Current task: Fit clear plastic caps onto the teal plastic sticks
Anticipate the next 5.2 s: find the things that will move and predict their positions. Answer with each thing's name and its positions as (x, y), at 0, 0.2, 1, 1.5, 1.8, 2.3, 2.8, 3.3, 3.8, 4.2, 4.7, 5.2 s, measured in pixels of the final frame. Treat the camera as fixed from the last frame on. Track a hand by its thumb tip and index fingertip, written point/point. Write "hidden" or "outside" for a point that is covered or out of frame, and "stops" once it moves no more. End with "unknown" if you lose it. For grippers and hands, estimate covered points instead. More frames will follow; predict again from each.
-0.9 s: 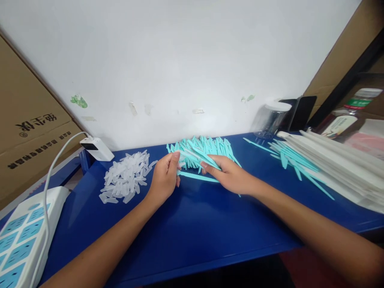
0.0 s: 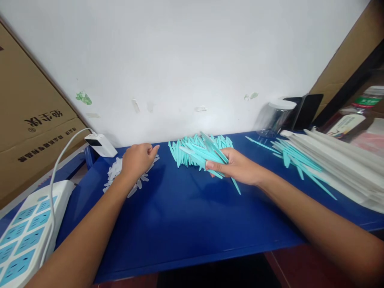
bunch of teal plastic sticks: (207, 154) (212, 148) (216, 146) (223, 140) (228, 139) (232, 142) (229, 142) (229, 144) (229, 141) (219, 146) (204, 162) (207, 155)
left hand: (159, 147)/(149, 159) (153, 153)/(146, 161) (168, 141)/(164, 150) (174, 150)/(167, 159) (174, 151)/(168, 159) (174, 151)/(168, 160) (173, 151)/(167, 159) (173, 152)/(167, 160) (170, 153)/(164, 161) (155, 161)/(151, 164) (197, 165)/(192, 178) (184, 153)/(173, 168)
right hand: (207, 168)/(210, 173) (209, 161)/(213, 167) (213, 157)/(225, 162) (220, 144)/(228, 150) (228, 143)/(229, 148) (234, 138)/(231, 142) (233, 143)/(231, 143) (229, 146)/(230, 146) (229, 142)/(233, 148) (215, 152)/(220, 158) (204, 171)/(214, 175) (211, 152)/(219, 162)

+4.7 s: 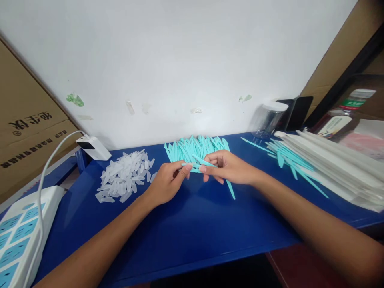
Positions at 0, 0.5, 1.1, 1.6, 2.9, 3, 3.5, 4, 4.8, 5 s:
bunch of teal plastic sticks: (200, 164) (203, 156) (221, 144) (226, 145) hidden hidden hidden hidden hidden hidden
left hand: (192, 167)/(188, 181) (179, 156)/(168, 171) (159, 144)/(150, 159) (159, 159)/(151, 168) (164, 161)/(156, 165) (165, 162)/(157, 165) (165, 161)/(157, 165) (187, 162)/(183, 164) (166, 170)/(160, 172) (160, 164)/(158, 165)
right hand: (200, 173)/(210, 176) (207, 154)/(215, 164) (214, 146)/(216, 151) (226, 146)/(227, 150) (221, 146)/(227, 150) (217, 152)/(226, 153) (219, 165)/(235, 167) (221, 183)/(235, 181) (239, 141)/(245, 140) unknown

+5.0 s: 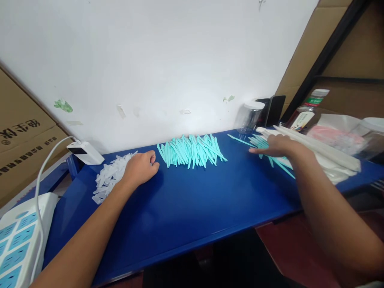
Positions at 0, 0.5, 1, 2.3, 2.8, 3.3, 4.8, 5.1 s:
bunch of capped teal plastic sticks: (264, 146) (263, 147) (265, 147) (276, 147) (249, 132) (236, 135) (181, 163) (179, 164)
left hand: (155, 163)/(153, 165) (155, 161)/(154, 163) (155, 162)/(154, 163) (156, 163)/(156, 164) (155, 160)/(153, 163) (156, 160)/(154, 163) (176, 157)/(172, 168) (174, 154)/(170, 165)

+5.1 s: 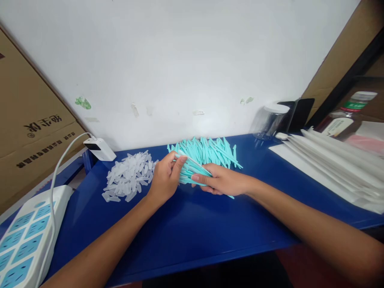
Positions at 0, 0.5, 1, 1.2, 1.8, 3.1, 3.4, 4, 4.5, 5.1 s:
bunch of capped teal plastic sticks: (193, 171) (190, 162) (190, 161) (192, 159) (201, 150) (202, 150) (207, 143) (196, 151) (199, 150) (213, 139)
left hand: (185, 157)/(180, 168) (172, 146)/(169, 159) (168, 142)/(167, 153) (154, 135)/(152, 147) (154, 137)/(153, 148) (148, 155)/(140, 159) (140, 152)/(135, 155) (174, 144)/(177, 149) (159, 137)/(158, 147) (162, 158)/(159, 158)
right hand: (193, 179)/(201, 188) (198, 170)/(201, 181) (199, 168)/(205, 177) (204, 164)/(217, 174) (209, 154)/(217, 165) (209, 151)/(205, 164) (211, 145)/(206, 157) (204, 155)/(214, 167) (207, 152)/(224, 159) (218, 141)/(226, 152)

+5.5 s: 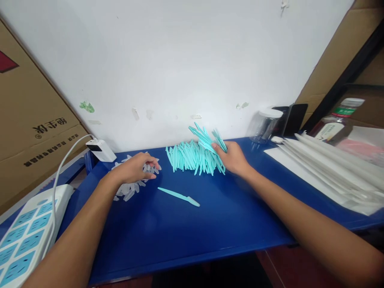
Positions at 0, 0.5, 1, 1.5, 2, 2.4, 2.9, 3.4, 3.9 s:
bunch of capped teal plastic sticks: (209, 141) (209, 140) (212, 144) (200, 144) (189, 152) (185, 152) (185, 160) (182, 163) (191, 158)
capped teal plastic stick: (179, 196) (182, 195) (185, 181) (188, 186) (193, 191) stops
left hand: (159, 175)/(160, 169) (195, 204)/(192, 197) (194, 180)/(191, 182) (201, 186)/(201, 187) (195, 167)/(194, 171) (187, 159)/(187, 175) (181, 155)/(183, 169) (180, 156)/(181, 168) (188, 158)/(190, 169)
right hand: (212, 143)/(221, 154) (213, 143)/(221, 154) (216, 145)/(223, 155) (205, 147)/(216, 159) (196, 157)/(204, 169) (193, 159)/(199, 171) (186, 171)/(195, 182) (182, 177)/(195, 185) (193, 163)/(191, 168)

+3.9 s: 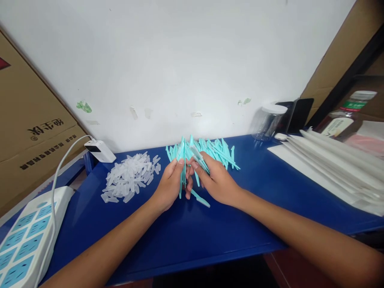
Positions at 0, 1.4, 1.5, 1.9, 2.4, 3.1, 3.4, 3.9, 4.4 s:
bunch of capped teal plastic sticks: (191, 158) (208, 149) (219, 143) (217, 144) (209, 158) (195, 176) (193, 171) (193, 168) (194, 166)
left hand: (188, 159)/(191, 170) (186, 153)/(182, 162) unknown
right hand: (194, 164)/(192, 169) (204, 150)/(206, 157) (212, 142)/(214, 149) (213, 144)/(215, 149) (200, 166)/(199, 162) (196, 176)/(203, 190) (195, 174)/(208, 180) (194, 169)/(209, 180) (194, 168)/(208, 175)

